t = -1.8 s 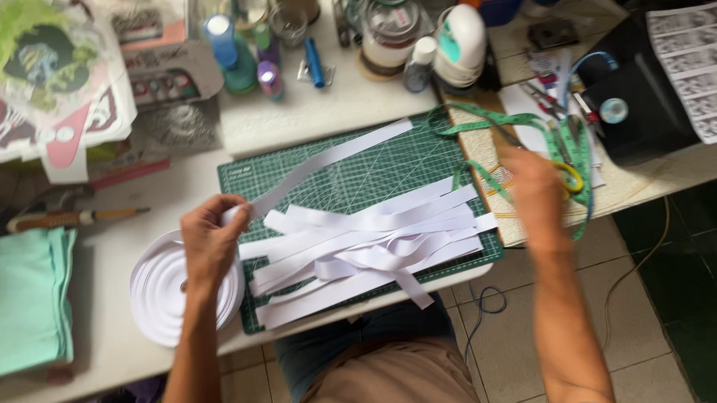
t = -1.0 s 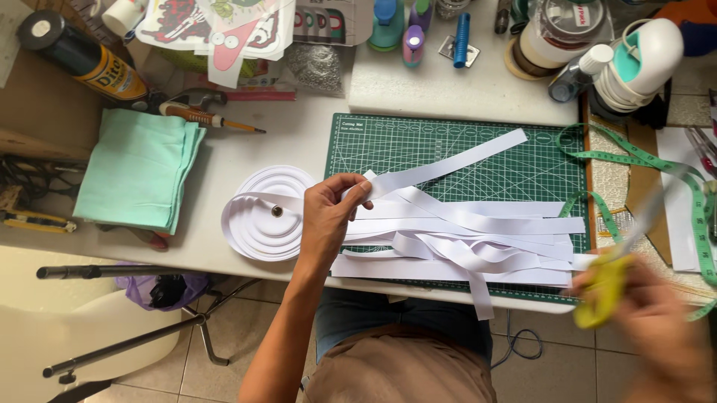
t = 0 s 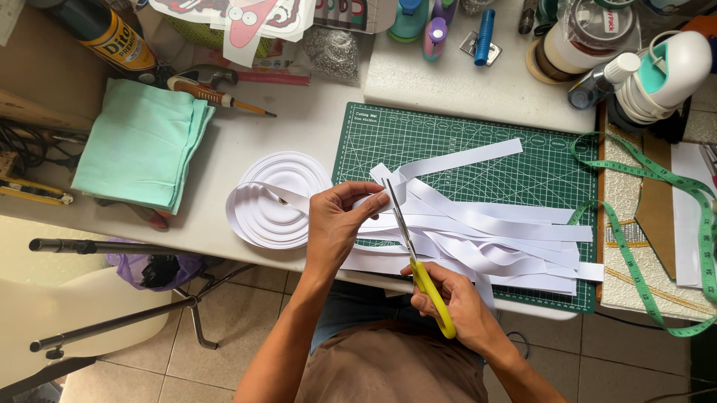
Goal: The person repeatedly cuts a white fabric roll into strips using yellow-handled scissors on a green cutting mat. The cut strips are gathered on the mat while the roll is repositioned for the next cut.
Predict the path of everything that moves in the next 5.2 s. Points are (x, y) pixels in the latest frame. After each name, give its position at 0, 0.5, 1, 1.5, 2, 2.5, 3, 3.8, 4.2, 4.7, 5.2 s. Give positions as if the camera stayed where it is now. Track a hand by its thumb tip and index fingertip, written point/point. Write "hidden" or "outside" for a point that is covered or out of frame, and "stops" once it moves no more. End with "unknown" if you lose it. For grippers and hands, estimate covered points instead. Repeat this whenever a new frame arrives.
yellow-handled scissors: (419, 271) (420, 268) (420, 268) (424, 267) (649, 230) (680, 243) stops
white fabric ribbon roll: (279, 200) (282, 198) (284, 198) (283, 197) (276, 196) (280, 196) (280, 203) (301, 205) (292, 201) (298, 201) (301, 195)
white fabric strip: hidden hidden hidden (449, 158) (449, 158) (449, 158) (418, 171) (467, 218) (450, 211) stops
left hand: (384, 197)/(384, 189) (386, 197)/(386, 189) (385, 196)/(385, 187) (383, 195)/(383, 184) (346, 162)/(348, 155) (343, 165)/(348, 154) (316, 173)/(315, 154) (449, 196)/(454, 160) (393, 209)/(391, 219) (351, 134)/(344, 132) (361, 114)/(355, 110)
right hand: (408, 298)/(401, 277) (408, 295)/(404, 278) (408, 295)/(407, 280) (412, 294)/(409, 278) (652, 257)/(680, 243) (596, 208)/(595, 198) (491, 172)/(491, 159) (470, 211)/(465, 189) (534, 186)/(526, 183) (583, 154)/(585, 152) (530, 175)/(549, 147)

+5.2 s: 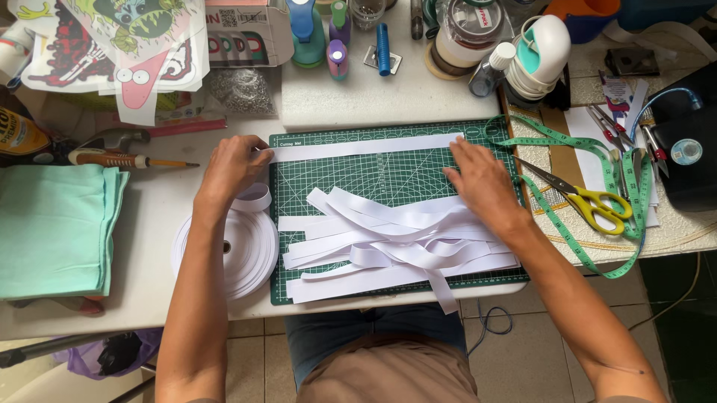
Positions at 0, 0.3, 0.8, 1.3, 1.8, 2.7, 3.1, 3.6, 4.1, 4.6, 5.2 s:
yellow-handled scissors: (583, 199) (583, 199) (583, 199) (583, 199) (583, 199) (583, 199) (583, 199) (579, 207) (379, 305) (366, 285) (366, 283)
white fabric ribbon roll: (229, 246) (230, 245) (234, 243) (224, 250) (223, 250) (245, 245) (231, 246) (207, 256) stops
left hand: (272, 152)/(266, 148) (276, 147)/(270, 144) (283, 142)/(275, 141) (278, 141)/(274, 137) (268, 137)/(266, 134) (299, 162)/(294, 154) (312, 197)/(312, 194) (301, 207)/(304, 207) (304, 207)/(307, 203) (314, 222)/(319, 219) (314, 223)/(316, 220)
right hand: (443, 172)/(453, 143) (447, 165)/(458, 139) (448, 160)/(459, 137) (445, 161)/(455, 137) (444, 160)/(454, 138) (471, 160)/(477, 134) (619, 220)/(614, 187) (563, 235)/(567, 207) (386, 331)/(365, 319) (357, 314)/(353, 295) (358, 314)/(358, 293)

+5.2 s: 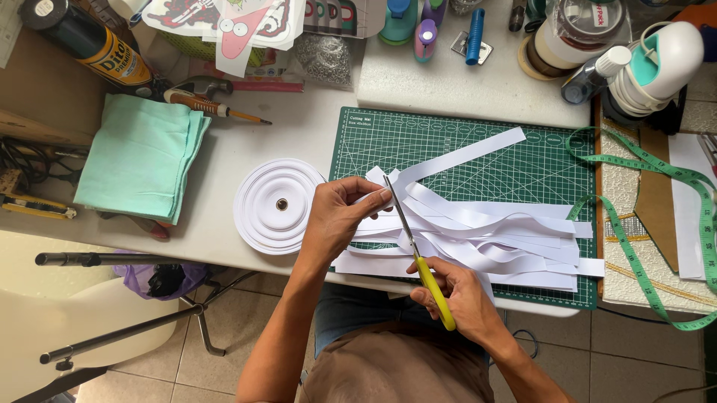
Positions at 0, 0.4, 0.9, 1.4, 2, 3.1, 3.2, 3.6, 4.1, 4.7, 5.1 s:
yellow-handled scissors: (421, 266) (422, 266) (424, 265) (423, 267) (423, 262) (693, 243) stops
white fabric ribbon roll: (280, 206) (282, 205) (283, 204) (282, 204) (285, 204) (272, 204) (275, 204) (280, 210) (279, 210) (299, 210) (291, 207)
white fabric strip: hidden hidden hidden hidden (445, 154) (445, 154) (445, 154) (424, 179) (488, 237) (474, 189) (474, 189)
left hand: (387, 194)/(388, 193) (386, 193)/(387, 193) (386, 194)/(387, 192) (388, 200)/(391, 198) (391, 202)/(393, 201) (315, 164)/(320, 153) (323, 165)/(328, 154) (318, 177)/(322, 162) (347, 161)/(333, 126) (440, 207)/(441, 188) (382, 188)/(376, 185)
right hand: (409, 293)/(409, 274) (409, 292)/(408, 273) (412, 292)/(413, 280) (410, 296)/(412, 285) (408, 287)/(413, 283) (687, 238)/(697, 233) (666, 207)/(673, 199) (487, 165)/(479, 145) (526, 240)/(515, 221) (464, 199)/(462, 197) (539, 194)/(537, 194)

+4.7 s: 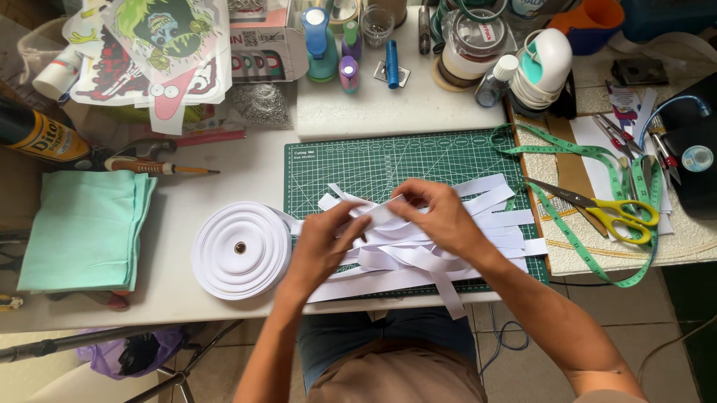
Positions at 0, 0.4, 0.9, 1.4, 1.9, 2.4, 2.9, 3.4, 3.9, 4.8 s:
white fabric ribbon roll: (240, 249) (236, 248) (220, 255) (219, 257) (231, 256) (241, 246) (243, 243) (243, 239) stops
left hand: (368, 220)/(368, 203) (319, 214)/(314, 212) (262, 218)/(255, 209) (265, 220)/(262, 201) (268, 207)/(260, 205) (282, 159)/(276, 168) (282, 145)/(276, 143) (281, 143)/(276, 141) (276, 143)/(271, 141) (285, 144)/(281, 140)
right hand: (390, 209)/(391, 207) (456, 192)/(456, 192) (497, 160)/(496, 155) (526, 164)/(527, 143) (522, 168)/(511, 166) (468, 169)/(476, 153) (453, 168)/(463, 143) (450, 166)/(458, 141) stops

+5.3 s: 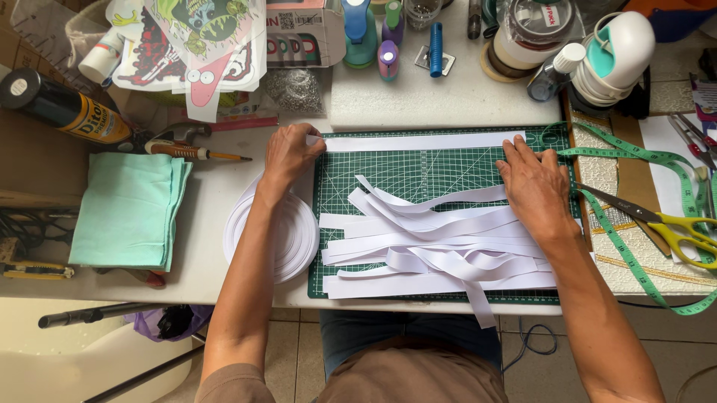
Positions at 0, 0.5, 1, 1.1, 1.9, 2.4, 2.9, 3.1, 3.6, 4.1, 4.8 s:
yellow-handled scissors: (663, 225) (663, 225) (663, 225) (668, 227) (456, 342) (387, 319) (387, 310) (390, 306) (394, 304) (397, 303) (399, 297)
white fabric ribbon roll: (272, 234) (271, 236) (278, 239) (277, 239) (253, 249) (246, 251) (247, 250) (247, 248) stops
left hand: (324, 138)/(320, 134) (318, 144)/(315, 142) (361, 216)/(361, 215) (361, 214)/(361, 214) (344, 225)/(347, 224) (349, 234)/(350, 235) (350, 232)/(353, 232) (351, 231)/(354, 231) (349, 232)/(353, 231) (355, 236)/(359, 236) (356, 237)/(360, 237)
right hand: (498, 168)/(505, 145) (501, 169)/(508, 145) (650, 225)/(643, 200) (689, 242)/(682, 214) (476, 380)/(441, 320) (391, 343)/(382, 311) (386, 332)/(384, 306) (387, 330)/(385, 302) (389, 330)/(389, 305) (388, 333)/(389, 309) (388, 325)/(392, 306)

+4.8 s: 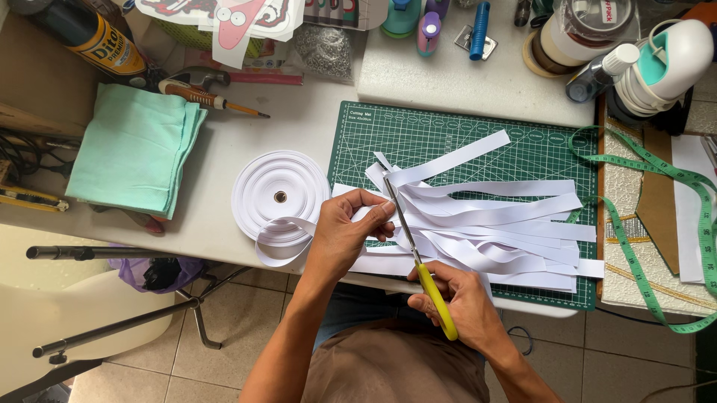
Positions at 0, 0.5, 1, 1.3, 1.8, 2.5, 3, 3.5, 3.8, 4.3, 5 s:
yellow-handled scissors: (425, 274) (425, 273) (541, 251) (676, 234) stops
white fabric ribbon roll: (279, 198) (280, 198) (274, 198) (271, 196) (291, 199) (290, 199) (301, 196) (294, 197) (292, 198) (296, 193) (288, 195)
white fabric strip: hidden (432, 167) (432, 167) (432, 167) (432, 167) (464, 189) (481, 180) stops
left hand: (390, 206)/(392, 207) (394, 212)/(395, 214) (347, 183)/(350, 186) (322, 175)/(330, 176) (352, 187)/(356, 170) (403, 195)/(402, 174) (473, 233)/(470, 209) (389, 155)/(380, 159) (401, 117)/(392, 115) (399, 114)/(388, 114) (357, 111)/(355, 116)
right hand: (406, 301)/(410, 284) (407, 300)/(412, 282) (522, 264)/(545, 233) (674, 251)/(700, 255) (547, 193)/(543, 182) (547, 218)/(540, 205) (482, 234)/(478, 222) (573, 157)/(578, 153) (555, 159)/(575, 132) (532, 161)/(559, 137) (527, 158)/(554, 135)

